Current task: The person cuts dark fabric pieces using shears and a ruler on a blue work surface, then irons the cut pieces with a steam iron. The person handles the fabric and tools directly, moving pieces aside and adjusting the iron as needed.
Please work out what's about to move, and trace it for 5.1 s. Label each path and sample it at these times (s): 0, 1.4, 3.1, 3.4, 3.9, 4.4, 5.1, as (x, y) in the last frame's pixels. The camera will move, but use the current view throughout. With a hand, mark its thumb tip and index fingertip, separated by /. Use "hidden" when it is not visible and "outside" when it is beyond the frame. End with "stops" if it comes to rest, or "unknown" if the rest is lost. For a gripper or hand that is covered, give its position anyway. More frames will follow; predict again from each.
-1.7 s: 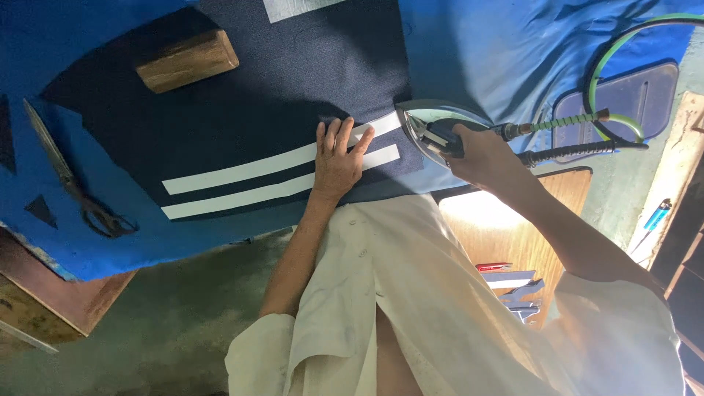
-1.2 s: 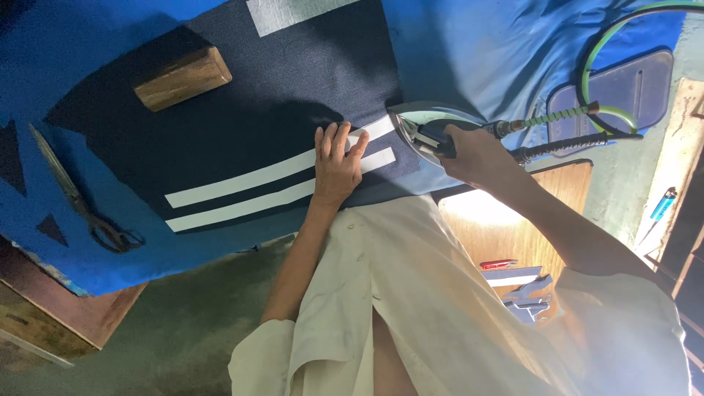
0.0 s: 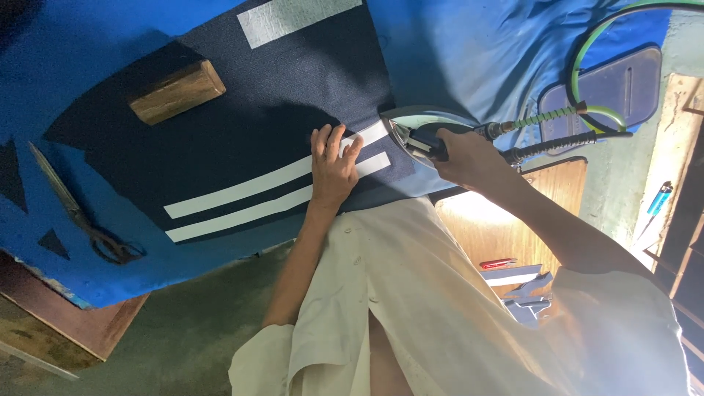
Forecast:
steam iron: (435, 134) (437, 135) (365, 124) (366, 123) (369, 125) (354, 139) (364, 142)
wooden block: (177, 92) (177, 92) (194, 99) (261, 108) (312, 116) (260, 157) (260, 157)
left hand: (349, 147)/(363, 139) (347, 152)/(361, 141) (183, 106)/(179, 100) (277, 123)/(245, 88) (309, 128)/(294, 93) (229, 223)/(223, 209) (120, 265)/(104, 257)
right hand: (436, 161)/(440, 152) (436, 156)/(443, 149) (355, 155)/(356, 145) (358, 153)/(357, 147) (353, 157)/(349, 149) (334, 178)/(331, 157) (182, 274)/(183, 269)

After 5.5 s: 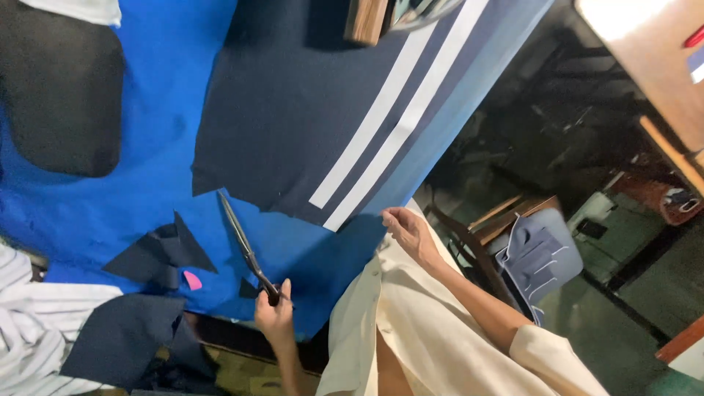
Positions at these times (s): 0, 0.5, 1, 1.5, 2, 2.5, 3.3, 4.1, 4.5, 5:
large tailor's shears: (252, 261) (329, 290) (324, 272) (324, 268) (322, 270) (322, 269) (322, 276) (330, 264) (328, 264) (332, 258)
left hand: (286, 287)/(279, 290) (318, 322)/(309, 331) (314, 300)/(307, 309) (313, 290)/(306, 299) (311, 291)/(302, 300) (309, 290)/(300, 301) (313, 298)/(310, 300) (322, 285)/(318, 284) (322, 286)/(318, 288) (329, 277)/(320, 288)
right hand: (387, 216)/(381, 220) (379, 225)/(372, 224) (371, 228)/(363, 228) (369, 229)/(363, 228) (370, 228)/(363, 229) (370, 228)/(363, 229) (367, 218)/(363, 221) stops

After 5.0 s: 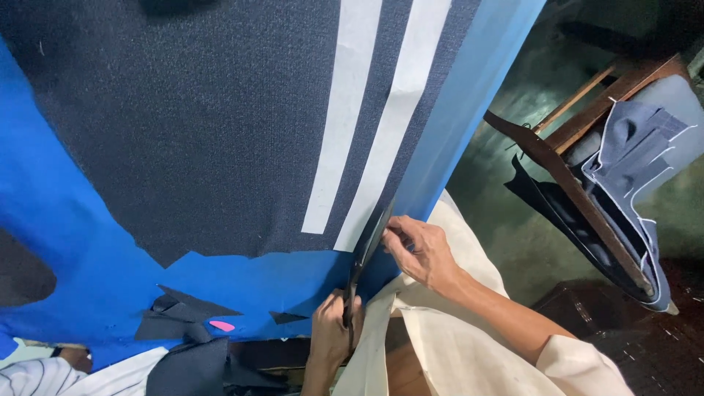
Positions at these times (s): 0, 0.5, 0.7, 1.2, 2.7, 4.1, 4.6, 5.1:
large tailor's shears: (357, 266) (360, 262) (361, 255) (366, 247) (385, 216) (411, 166) (421, 149) (424, 137)
left hand: (358, 299)/(353, 308) (360, 297)/(358, 303) (360, 293)/(359, 302) (365, 285)/(358, 302) (386, 251)/(385, 267) (416, 203)/(413, 212) (428, 188)/(423, 204) (430, 178)/(422, 208)
right hand: (387, 232)/(384, 234) (388, 232)/(385, 232) (388, 233)/(386, 233) (392, 233)/(391, 230) (406, 228)/(407, 229) (412, 230)/(433, 234) (418, 228)/(429, 229) (420, 232)/(432, 235)

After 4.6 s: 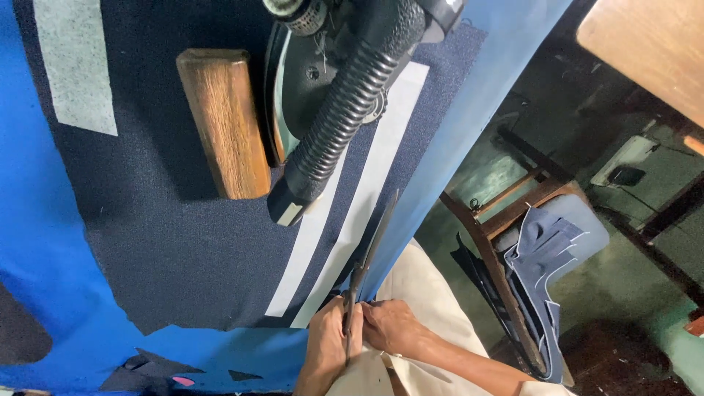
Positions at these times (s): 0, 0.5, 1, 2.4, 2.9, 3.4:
large tailor's shears: (360, 272) (362, 265) (369, 250) (378, 216) (381, 203) (386, 195)
left hand: (360, 305)/(357, 312) (362, 298)/(355, 318) (369, 285)/(364, 295) (376, 254)/(370, 267) (379, 245)/(367, 262) (386, 234)/(374, 255)

